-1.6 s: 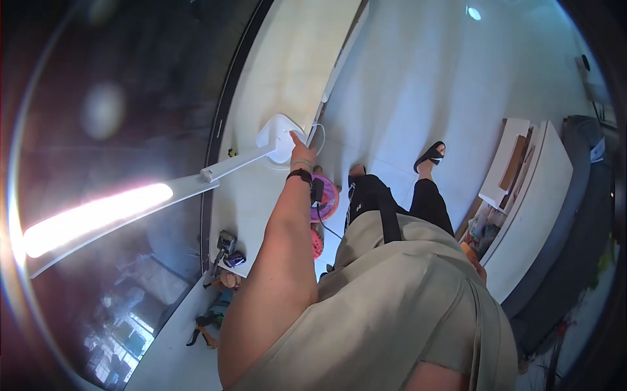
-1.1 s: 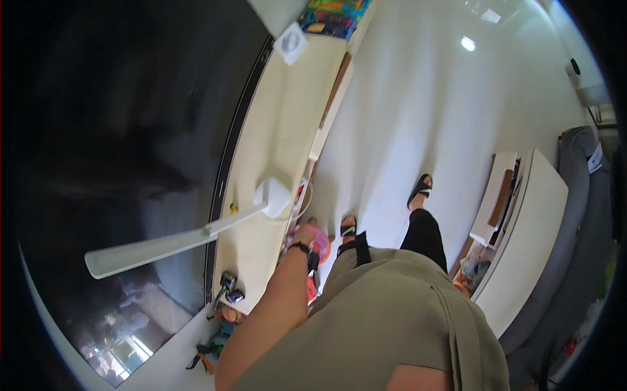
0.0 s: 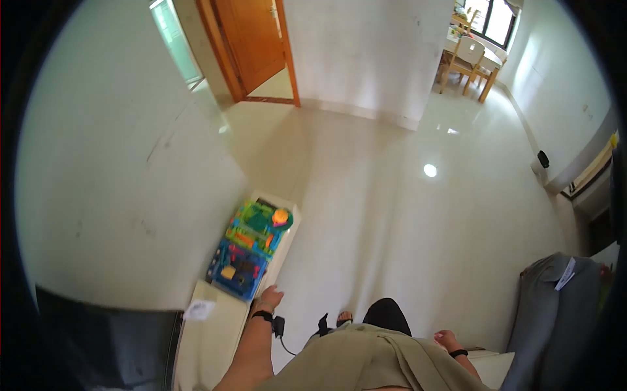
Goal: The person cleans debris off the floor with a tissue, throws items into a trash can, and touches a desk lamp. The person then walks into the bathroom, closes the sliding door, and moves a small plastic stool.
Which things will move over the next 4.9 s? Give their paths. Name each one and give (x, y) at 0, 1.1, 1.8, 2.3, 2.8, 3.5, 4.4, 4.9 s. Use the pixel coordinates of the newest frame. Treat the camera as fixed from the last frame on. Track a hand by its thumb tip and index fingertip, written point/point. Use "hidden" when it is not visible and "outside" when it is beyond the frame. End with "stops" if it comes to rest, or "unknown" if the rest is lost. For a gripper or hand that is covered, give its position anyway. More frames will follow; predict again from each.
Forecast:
left hand: (281, 294)/(275, 289) (258, 141)/(254, 145) (222, 141)/(222, 143) unknown
right hand: (433, 333)/(433, 335) (354, 133)/(354, 135) (268, 76)/(270, 77) unknown

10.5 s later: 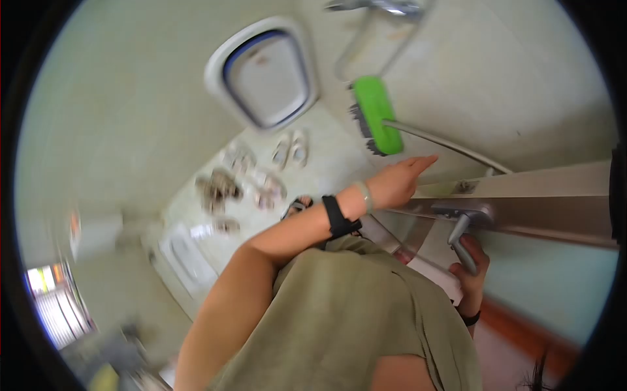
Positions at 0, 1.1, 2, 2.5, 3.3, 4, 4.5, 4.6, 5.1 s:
frosted glass door with metal handle: (544, 259) (532, 252) (532, 252) (496, 362) outside outside (340, 383) stops
left hand: (413, 184)/(434, 154) (399, 243)/(411, 236) (411, 250)/(418, 242) (372, 376)/(381, 383) outside outside (344, 359)/(340, 357) (326, 347)/(325, 342) (301, 326)/(303, 322)
right hand: (452, 262)/(463, 233) (410, 340)/(408, 324) (379, 321)/(377, 318) (319, 341)/(321, 337) (318, 375)/(319, 372) outside outside (348, 378)/(345, 375) (259, 273)/(263, 264)

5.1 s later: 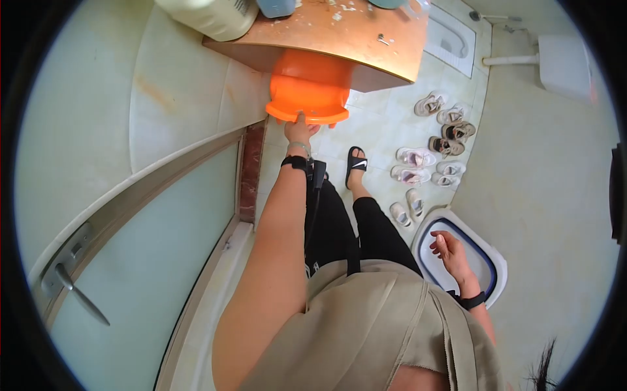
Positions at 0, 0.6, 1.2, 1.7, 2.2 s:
small orange plastic stool: (310, 96) (350, 128) (333, 132) (374, 156) (374, 156)
left hand: (301, 108)/(299, 110) (317, 137)/(316, 133) (285, 135)/(282, 127) (338, 152)/(333, 138) (401, 145)/(394, 141)
right hand: (438, 233)/(433, 234) (447, 249)/(445, 244) (409, 307)/(408, 303) (420, 306)/(418, 302) (436, 277)/(437, 271)

